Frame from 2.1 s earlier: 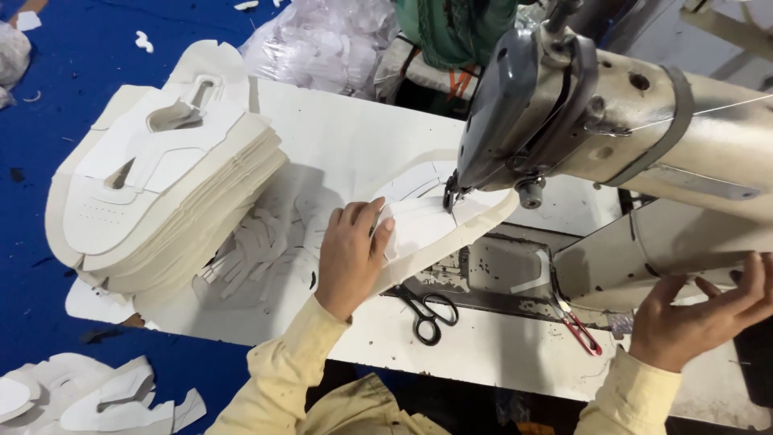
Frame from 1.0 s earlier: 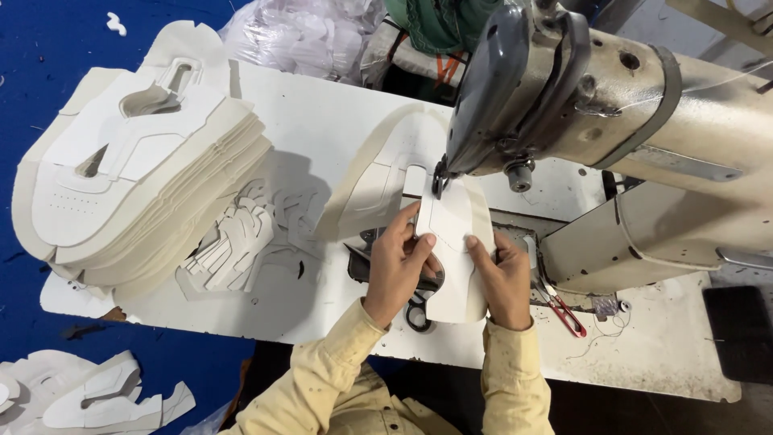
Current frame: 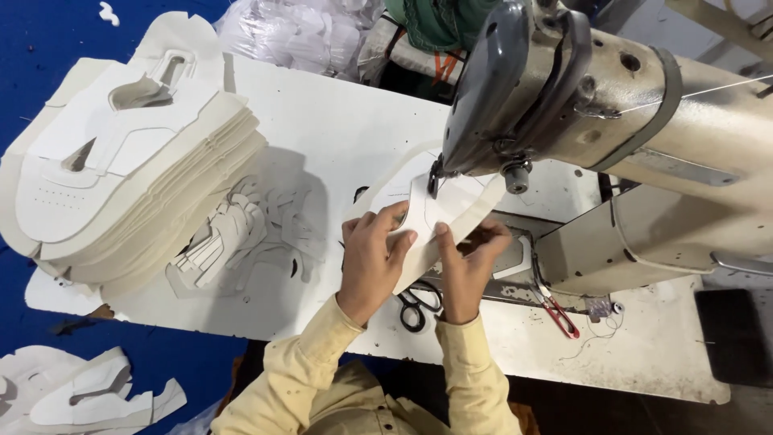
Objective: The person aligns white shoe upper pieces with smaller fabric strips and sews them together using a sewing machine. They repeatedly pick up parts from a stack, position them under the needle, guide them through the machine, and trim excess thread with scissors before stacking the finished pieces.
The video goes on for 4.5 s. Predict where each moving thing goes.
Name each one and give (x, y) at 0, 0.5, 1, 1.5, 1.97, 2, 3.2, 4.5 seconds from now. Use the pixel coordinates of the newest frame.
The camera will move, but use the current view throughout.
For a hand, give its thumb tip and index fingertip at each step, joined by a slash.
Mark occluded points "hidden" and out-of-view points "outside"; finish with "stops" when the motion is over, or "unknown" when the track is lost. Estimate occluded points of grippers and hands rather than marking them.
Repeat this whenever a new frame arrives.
white shoe upper: (423, 205) (425, 203) (418, 184) (374, 195) stops
white shoe upper: (111, 130) (111, 130) (111, 130) (130, 143) (138, 140) (137, 139) (428, 296) (408, 294)
small white angled fabric strip: hidden hidden hidden hidden hidden hidden (382, 306) (368, 291)
left hand: (417, 234)/(408, 206) (416, 201)/(417, 181) (349, 196)/(339, 179) (115, 160)/(49, 171) (116, 160)/(33, 164) (117, 162)/(35, 167) (383, 303)/(385, 290) (372, 312)/(372, 285)
right hand: (443, 226)/(470, 220) (449, 207)/(462, 182) (466, 206)/(464, 184) (486, 216)/(477, 189) (415, 313)/(406, 306) (411, 316)/(402, 311) (437, 339)/(452, 316) (412, 324)/(419, 302)

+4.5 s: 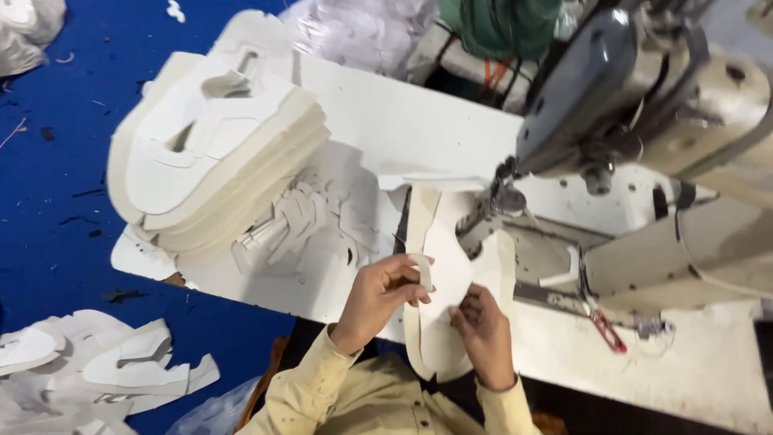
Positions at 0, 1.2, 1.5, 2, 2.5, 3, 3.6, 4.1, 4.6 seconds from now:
small white angled fabric strip: (422, 267) (448, 275) (449, 276) (453, 279) (451, 281) (452, 288) (457, 290) (455, 292) (465, 284)
left hand: (425, 287)/(425, 262) (445, 297)/(442, 285) (444, 295)/(442, 283) (446, 298)/(443, 286) (432, 281)/(418, 258) (430, 277)/(428, 268) (412, 282)/(408, 265) (437, 284)/(435, 276) (443, 273)/(445, 263)
right hand: (451, 310)/(459, 289) (454, 305)/(458, 284) (454, 306)/(457, 285) (442, 319)/(458, 283) (442, 329)/(458, 295) (440, 334)/(459, 304) (443, 336)/(462, 305) (443, 335)/(460, 307) (441, 328)/(470, 303)

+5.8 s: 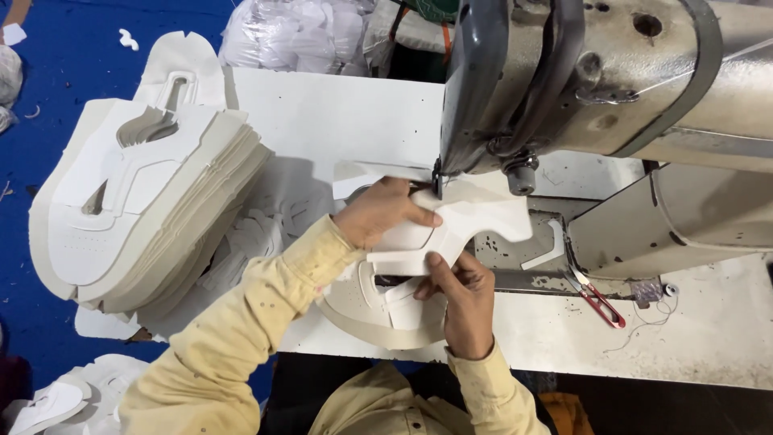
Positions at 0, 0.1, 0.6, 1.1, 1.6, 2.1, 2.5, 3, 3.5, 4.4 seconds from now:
white shoe upper: (380, 174) (380, 174) (380, 174) (380, 174) (380, 174) (380, 174) (380, 174) (350, 165) (305, 118) (290, 95)
white shoe upper: (417, 254) (416, 248) (405, 232) (408, 252) (411, 246) (449, 252) (473, 249) (470, 236) stops
small white angled fabric strip: (437, 238) (436, 230) (423, 206) (438, 207) (433, 201) (438, 204) (436, 207) (456, 206) stops
black scissors: hidden hidden hidden (435, 325) (435, 325) (435, 325) (435, 325) (423, 317) (413, 301) (415, 272)
left hand: (436, 220)/(431, 181) (434, 213)/(432, 166) (428, 198)/(437, 168) (429, 219)/(414, 200) (429, 190)/(418, 170) (431, 196)/(421, 175) (418, 207)/(410, 187) (371, 174)/(361, 163) (350, 204)/(322, 196) (380, 159)/(337, 111)
right hand: (432, 258)/(423, 256) (431, 248)/(421, 247) (419, 227)/(408, 231) (443, 223)/(433, 226) (478, 244)/(451, 247) (482, 328)/(499, 283) (529, 313)/(537, 263) (440, 319)/(444, 302) (404, 311)/(417, 297) (468, 303)/(471, 285)

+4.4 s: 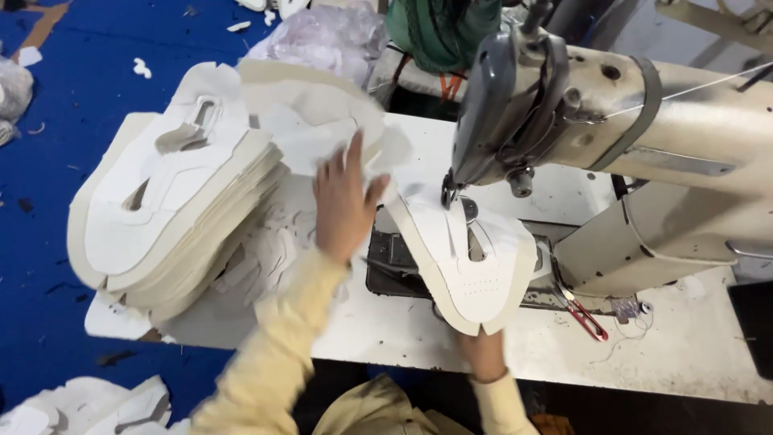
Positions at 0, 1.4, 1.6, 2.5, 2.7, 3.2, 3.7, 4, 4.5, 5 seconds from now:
white shoe upper: (316, 117) (327, 148) stops
white shoe upper: (465, 245) (467, 251) (469, 245) (467, 226) (465, 220) (418, 221) (433, 210) (428, 235) (430, 236) (425, 222)
small white angled fabric strip: (453, 217) (445, 224) (445, 218) (443, 197) (442, 192) (419, 201) (432, 188) (438, 252) (442, 259) (444, 234)
black scissors: (413, 277) hidden hidden hidden (433, 291) stops
left hand: (388, 175)/(356, 132) (434, 213)/(421, 186) (439, 227)/(425, 202) (439, 216)/(428, 183) (437, 209)/(429, 176) (406, 252)/(394, 220) (396, 185)/(389, 171) (434, 266)/(429, 246) (437, 257)/(432, 234) (436, 223)/(431, 207)
right hand: (459, 314)/(462, 297) (493, 279)/(515, 230) (491, 276)/(515, 228) (487, 260)/(512, 218) (510, 250)/(527, 213) (686, 279)/(694, 283) (670, 278)/(717, 251) (515, 279)/(500, 263) (476, 272)/(471, 266) (474, 240)/(469, 241)

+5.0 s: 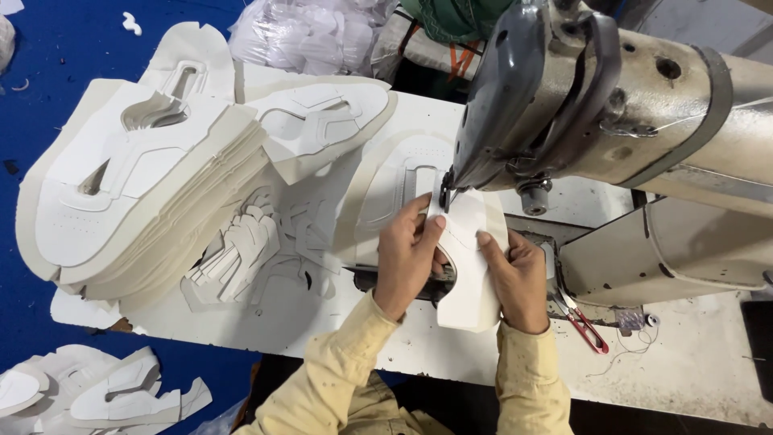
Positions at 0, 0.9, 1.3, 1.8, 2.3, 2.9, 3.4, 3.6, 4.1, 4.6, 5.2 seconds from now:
white shoe upper: (429, 211) (435, 218) (433, 204) (413, 214) stops
white shoe upper: (127, 145) (127, 145) (127, 145) (122, 140) (321, 294) (432, 317) (454, 328) (460, 325) (463, 327) (452, 312) (440, 323)
small white angled fabric strip: (449, 225) (435, 205) hidden hidden hidden hidden hidden hidden hidden hidden hidden
small white angled fabric strip: hidden hidden hidden hidden hidden hidden hidden hidden (262, 261) (264, 268) (390, 312)
left hand: (442, 217)/(437, 197) (430, 221)/(429, 194) (373, 187)/(365, 164) (103, 174)/(1, 176) (225, 338)/(213, 298) (397, 359)/(393, 328) (418, 359)/(417, 328) (433, 361)/(433, 328) (271, 265)/(260, 265) (288, 285)/(280, 282) (404, 340)/(401, 334)
right hand: (483, 236)/(477, 234) (459, 222)/(476, 195) (474, 220)/(486, 197) (491, 268)/(503, 242) (427, 382)/(411, 350) (705, 263)/(733, 256) unknown

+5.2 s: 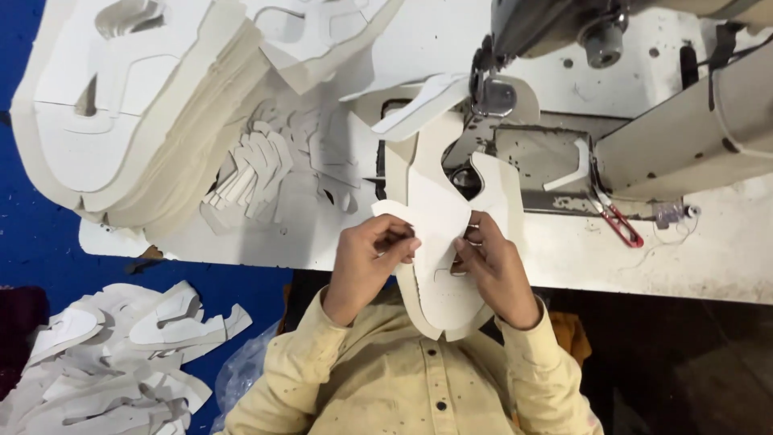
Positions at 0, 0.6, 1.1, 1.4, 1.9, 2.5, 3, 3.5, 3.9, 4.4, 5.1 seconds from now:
white shoe upper: (453, 224) (454, 227) (448, 225) (448, 224) (443, 219) (432, 214) (475, 187) (454, 150) (449, 114) (442, 132) (442, 133)
small white angled fabric strip: (399, 215) (436, 217) (439, 215) (441, 216) (446, 219) (441, 225) (471, 204) (466, 150) (451, 115) (462, 111) (473, 98)
left hand: (416, 242)/(412, 237) (439, 237)/(433, 231) (439, 236)/(434, 228) (439, 237)/(433, 229) (396, 222)/(383, 201) (410, 217)/(415, 211) (470, 179)/(460, 168) (467, 127)/(454, 91) (466, 97)/(479, 68) (464, 88)/(458, 42) (465, 83)/(455, 55)
right hand: (458, 241)/(458, 220) (459, 238)/(456, 215) (441, 265)/(454, 207) (440, 265)/(454, 209) (440, 274)/(457, 218) (430, 270)/(453, 227) (476, 220)/(467, 212) (463, 166)/(448, 170) (455, 134)/(440, 142) (463, 122)/(451, 134) (501, 115)/(474, 138)

